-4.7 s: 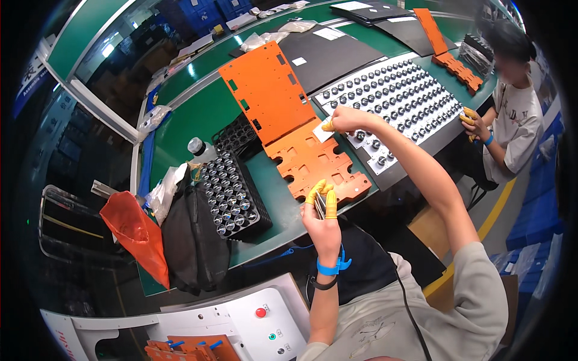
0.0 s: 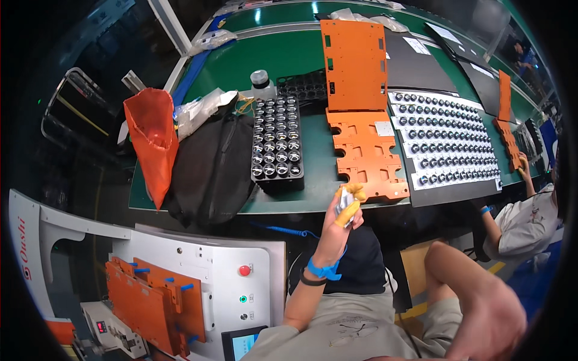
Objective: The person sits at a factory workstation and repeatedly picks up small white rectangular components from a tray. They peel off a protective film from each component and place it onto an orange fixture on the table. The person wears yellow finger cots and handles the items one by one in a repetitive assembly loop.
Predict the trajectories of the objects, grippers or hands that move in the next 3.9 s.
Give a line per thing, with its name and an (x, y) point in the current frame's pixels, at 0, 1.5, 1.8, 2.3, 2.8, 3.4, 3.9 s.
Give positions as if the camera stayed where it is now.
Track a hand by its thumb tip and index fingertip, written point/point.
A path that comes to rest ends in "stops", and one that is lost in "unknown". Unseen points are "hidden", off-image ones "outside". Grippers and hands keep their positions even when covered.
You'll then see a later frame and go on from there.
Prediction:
stack of white circuit boards: (345, 208) (318, 214) (323, 213) (358, 195) (350, 196) (356, 199) (354, 198)
round black lens: hidden hidden (336, 155) (398, 160) (382, 185) (387, 208) (397, 224)
left hand: (352, 204)/(358, 185) (306, 204)/(323, 194) (307, 200)/(331, 192) (343, 183)/(364, 174) (330, 184)/(359, 174) (336, 188)/(362, 179) (332, 189)/(359, 179)

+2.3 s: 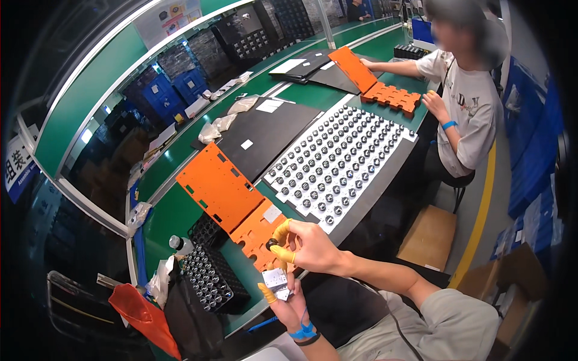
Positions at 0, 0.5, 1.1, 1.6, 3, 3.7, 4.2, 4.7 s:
stack of white circuit boards: (276, 282) (274, 285) (281, 284) (276, 285) (268, 292) (270, 295) (266, 301) (264, 294)
round black lens: (273, 245) (281, 267) (297, 277) (309, 284) (324, 285) (308, 296) (336, 289) (321, 282)
left hand: (258, 284)/(270, 266) (252, 290)/(269, 267) (259, 289)/(275, 268) (255, 293)/(271, 271) (253, 299)/(257, 279) (252, 303)/(259, 282) (251, 310)/(257, 289) (263, 289)/(260, 271)
right hand: (276, 250)/(282, 240) (286, 271)/(285, 263) (302, 281)/(296, 272) (313, 286)/(306, 278) (327, 283)/(321, 282) (309, 292)/(305, 295) (338, 284)/(333, 288) (325, 281)/(317, 278)

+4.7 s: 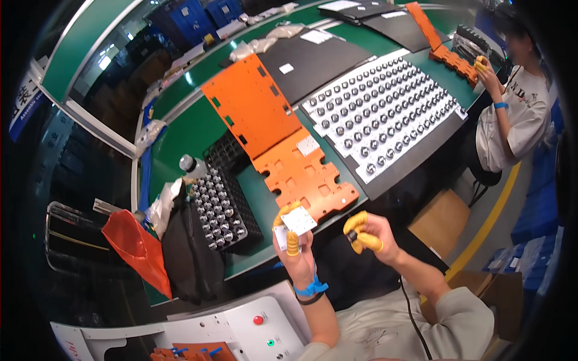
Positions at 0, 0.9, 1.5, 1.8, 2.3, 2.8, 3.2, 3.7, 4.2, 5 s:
stack of white circuit boards: (284, 237) (310, 252) (312, 257) (310, 252) (309, 245) (295, 238) (289, 245) (279, 252) (270, 261) (273, 267)
white square circuit board: (299, 220) (323, 230) (325, 236) (327, 236) (322, 226) (330, 163) (324, 161) stops
round black lens: (351, 236) (331, 229) (331, 237) (334, 239) (330, 230) hidden hidden hidden hidden hidden
left hand: (286, 232)/(284, 209) (346, 239)/(311, 216) (344, 249)/(314, 227) (339, 253)/(316, 224) (332, 238)/(313, 216) (302, 227)/(299, 214) (289, 234)/(293, 221) (279, 264)/(275, 235) (263, 259)/(265, 240) (276, 268)/(264, 241)
right hand: (358, 236)/(347, 230) (340, 233)/(338, 219) (341, 244)/(338, 227) (343, 248)/(341, 229) (339, 241)/(339, 226) (339, 165)/(343, 159) (329, 158)/(346, 162) (299, 172)/(313, 160) (237, 212)/(242, 198) (292, 257)/(283, 243)

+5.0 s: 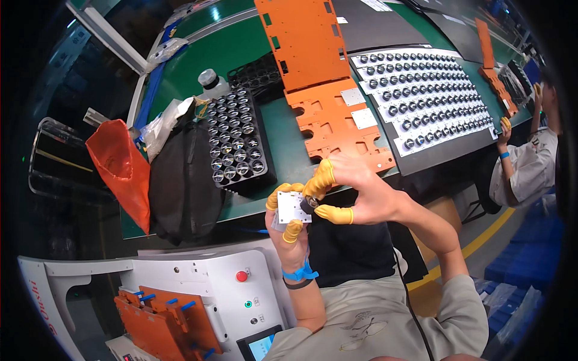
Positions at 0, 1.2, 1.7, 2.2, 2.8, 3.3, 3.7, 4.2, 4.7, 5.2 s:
stack of white circuit boards: (287, 220) (313, 234) (323, 222) (332, 212) (334, 213) (314, 212) (298, 214) (301, 206) (308, 193) (308, 203)
white square circuit board: (294, 207) (334, 219) (336, 213) (378, 140) (372, 145) (377, 143) stops
white square circuit board: hidden hidden hidden hidden hidden hidden hidden hidden (312, 184) (326, 190)
round black lens: (309, 204) (339, 212) (342, 213) hidden hidden hidden hidden hidden hidden hidden
round black lens: hidden hidden hidden hidden hidden hidden hidden (260, 126) (321, 144) (336, 185)
left hand: (296, 223)/(281, 186) (357, 232)/(317, 202) (324, 224)/(330, 191) (331, 203)/(340, 179) (329, 200)/(345, 191) (308, 214)/(307, 185) (280, 208)/(294, 183) (283, 204)/(288, 176) (295, 187)/(304, 164) (325, 196)/(312, 173)
right hand: (319, 214)/(313, 193) (352, 219)/(350, 198) (351, 218)/(350, 201) (385, 137)/(395, 148) (373, 143)/(398, 148) (298, 133)/(314, 131) (250, 135)/(267, 124) (262, 133)/(275, 118) (325, 154)/(330, 145) (347, 192)/(336, 176)

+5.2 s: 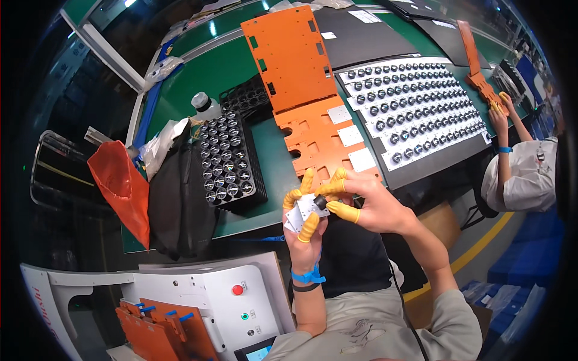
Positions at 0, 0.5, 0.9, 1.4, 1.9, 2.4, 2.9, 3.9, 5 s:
stack of white circuit boards: (294, 219) (298, 229) (298, 229) (302, 230) (307, 230) (332, 214) (333, 206) hidden hidden
white square circuit board: (312, 207) (308, 216) (317, 220) (329, 226) (340, 227) (372, 215) (379, 200) hidden hidden
round black lens: (321, 202) (315, 213) (316, 219) (321, 220) (327, 220) (346, 207) hidden hidden hidden
left hand: (310, 213)/(299, 191) (324, 224)/(302, 203) (324, 226)/(301, 205) (325, 226)/(305, 205) (329, 228)/(307, 205) (328, 204)/(339, 183) (350, 197)/(347, 183) (357, 198)/(355, 189) (301, 176)/(295, 173)
right hand: (331, 208)/(320, 193) (328, 222)/(315, 206) (329, 223)/(324, 212) (332, 228)/(325, 215) (338, 230)/(331, 217) (354, 226)/(358, 200) (374, 203)/(379, 192) (365, 202)/(373, 197) (323, 187)/(328, 183)

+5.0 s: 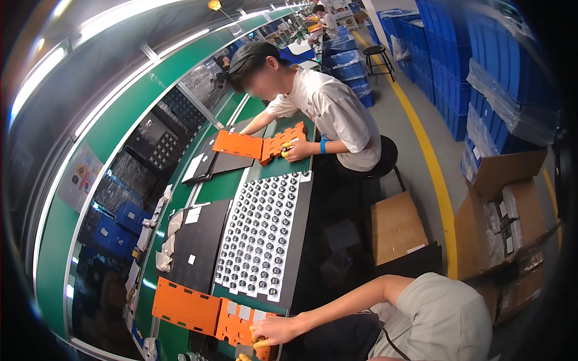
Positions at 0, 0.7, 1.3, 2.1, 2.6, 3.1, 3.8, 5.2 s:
stack of white circuit boards: hidden hidden hidden hidden outside outside outside (275, 358)
round black lens: hidden hidden hidden hidden hidden hidden outside (277, 350)
left hand: (243, 354)/(245, 353) (232, 343)/(233, 347) (227, 341)/(230, 346) (247, 345)/(244, 350) outside outside outside outside/(265, 354)
right hand: (259, 347)/(263, 340) (291, 350)/(271, 346) (296, 350)/(273, 346) (260, 349)/(248, 350) outside/(217, 356) outside/(211, 357) outside/(251, 357) (282, 353)/(275, 346)

